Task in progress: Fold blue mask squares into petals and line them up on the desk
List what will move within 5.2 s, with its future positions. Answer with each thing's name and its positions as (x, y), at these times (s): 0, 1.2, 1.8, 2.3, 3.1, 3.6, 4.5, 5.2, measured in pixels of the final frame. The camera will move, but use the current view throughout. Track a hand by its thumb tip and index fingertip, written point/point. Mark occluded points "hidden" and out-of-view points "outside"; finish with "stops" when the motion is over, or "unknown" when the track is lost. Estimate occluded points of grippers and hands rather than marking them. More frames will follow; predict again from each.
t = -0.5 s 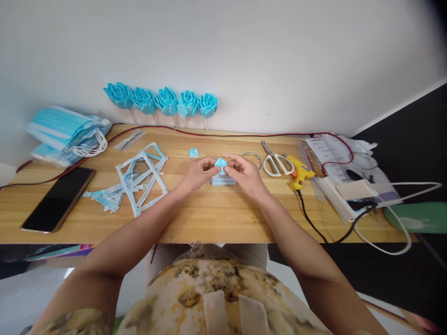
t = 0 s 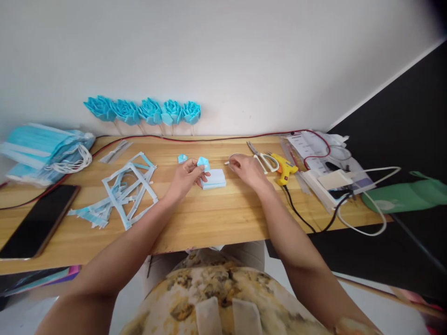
folded blue mask petal: (203, 164) (206, 166) (210, 171) stops
left hand: (208, 166)/(203, 168) (210, 169)/(207, 176) (213, 172)/(208, 180) (212, 172)/(209, 180) (209, 171)/(205, 180) (210, 173)/(206, 181) (209, 169)/(206, 178) (212, 172)/(208, 177)
right hand: (234, 164)/(230, 164) (233, 155)/(231, 157) (219, 169)/(212, 169) (219, 169)/(211, 170) (219, 166)/(215, 166) (217, 168)/(212, 169) (220, 165)/(212, 157) (215, 170)/(210, 158)

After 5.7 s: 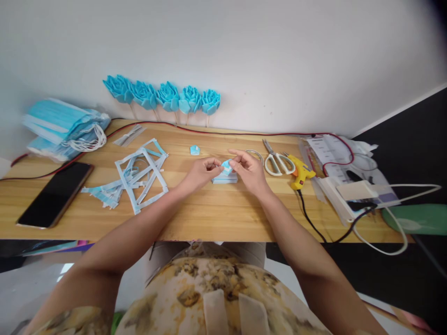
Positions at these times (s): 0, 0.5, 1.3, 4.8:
folded blue mask petal: (226, 167) (226, 159) (227, 161) (204, 150)
right hand: (231, 161)/(228, 152) (227, 167)/(225, 151) (228, 167)/(224, 153) (222, 182)/(225, 182)

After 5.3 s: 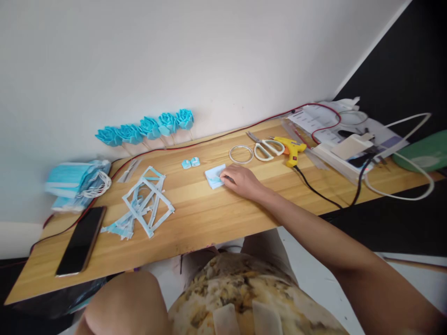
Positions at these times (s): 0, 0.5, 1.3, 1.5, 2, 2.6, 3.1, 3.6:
flat blue mask square: (215, 174) (215, 174) (217, 175) (216, 174) (224, 161) (200, 168) (212, 181) (204, 192)
thin white tape roll: (241, 154) (241, 154) (241, 154) (241, 154) (241, 154) (241, 154) (239, 154) (221, 166)
right hand: (222, 178)/(221, 181) (222, 179)/(222, 180) (223, 177)/(221, 181) (225, 172)/(223, 175) (229, 158)/(227, 162) (239, 141)/(230, 136) (238, 162)/(238, 162) (232, 161)/(233, 165)

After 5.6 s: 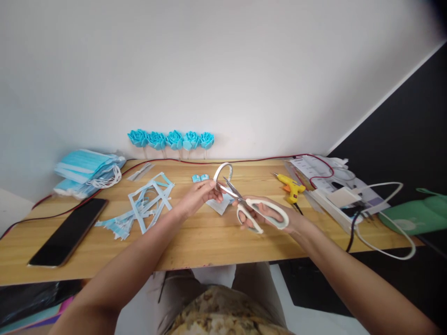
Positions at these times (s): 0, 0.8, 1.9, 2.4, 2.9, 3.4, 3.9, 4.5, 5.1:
thin white tape roll: (223, 178) (233, 181) (223, 180) (232, 184) (231, 182) (232, 181) (226, 179) (226, 183) (229, 185)
white-handled scissors: (250, 207) (244, 204) (248, 215) (247, 211) (246, 210) (248, 211) (247, 218) (250, 217) (251, 217)
left hand: (216, 181)/(225, 188) (224, 193)/(227, 200) (216, 180)/(220, 192) (223, 192)/(225, 200) (223, 192)/(226, 200) (223, 190)/(226, 199) (218, 183)/(220, 195) (219, 188)/(223, 199) (221, 196)/(224, 204)
right hand: (261, 206)/(239, 209) (258, 203)/(233, 209) (258, 218)/(235, 218) (255, 210)/(234, 213) (249, 206)/(234, 213) (250, 202)/(235, 212) (251, 224)/(233, 220) (252, 219)/(237, 219) (254, 220)/(236, 219)

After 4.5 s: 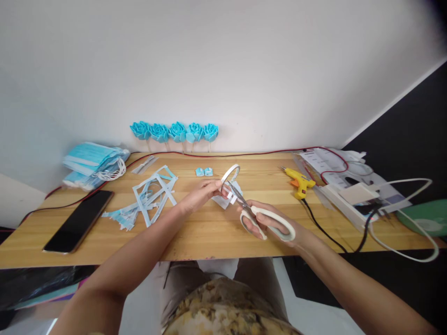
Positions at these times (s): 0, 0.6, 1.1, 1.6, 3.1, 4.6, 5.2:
white-handled scissors: (254, 213) (255, 213) (254, 213) (255, 215) (263, 218) (254, 214) (252, 209)
left hand: (223, 182)/(226, 193) (225, 190)/(227, 198) (225, 194)/(229, 202) (223, 198)/(229, 206) (225, 179)/(225, 188) (225, 188)/(227, 195) (223, 186)/(226, 195)
right hand: (257, 215)/(240, 214) (259, 216)/(239, 214) (259, 216)/(237, 213) (260, 213)/(239, 213) (267, 219)/(250, 216) (256, 214)/(241, 215) (253, 211)/(236, 210)

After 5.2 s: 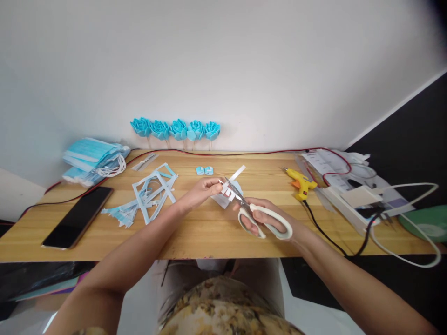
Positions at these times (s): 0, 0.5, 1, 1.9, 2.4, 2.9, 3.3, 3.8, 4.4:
thin white tape roll: (236, 175) (234, 172) (235, 173) (238, 177) (225, 167) (249, 173) (264, 177) stops
white-handled scissors: (253, 210) (251, 210) (256, 210) (262, 217) (274, 234) (329, 260) (281, 216) (256, 189) (256, 189)
left hand: (224, 186)/(226, 195) (222, 183)/(226, 193) (222, 184)/(226, 192) (226, 187)/(221, 199) (221, 176)/(222, 184) unknown
right hand: (253, 213)/(236, 211) (256, 213)/(235, 210) (258, 206)/(237, 209) (261, 212)/(240, 217) (289, 240)/(267, 216) (354, 262)/(318, 251) (293, 214)/(283, 216) (252, 192)/(250, 194) (228, 201)/(228, 202)

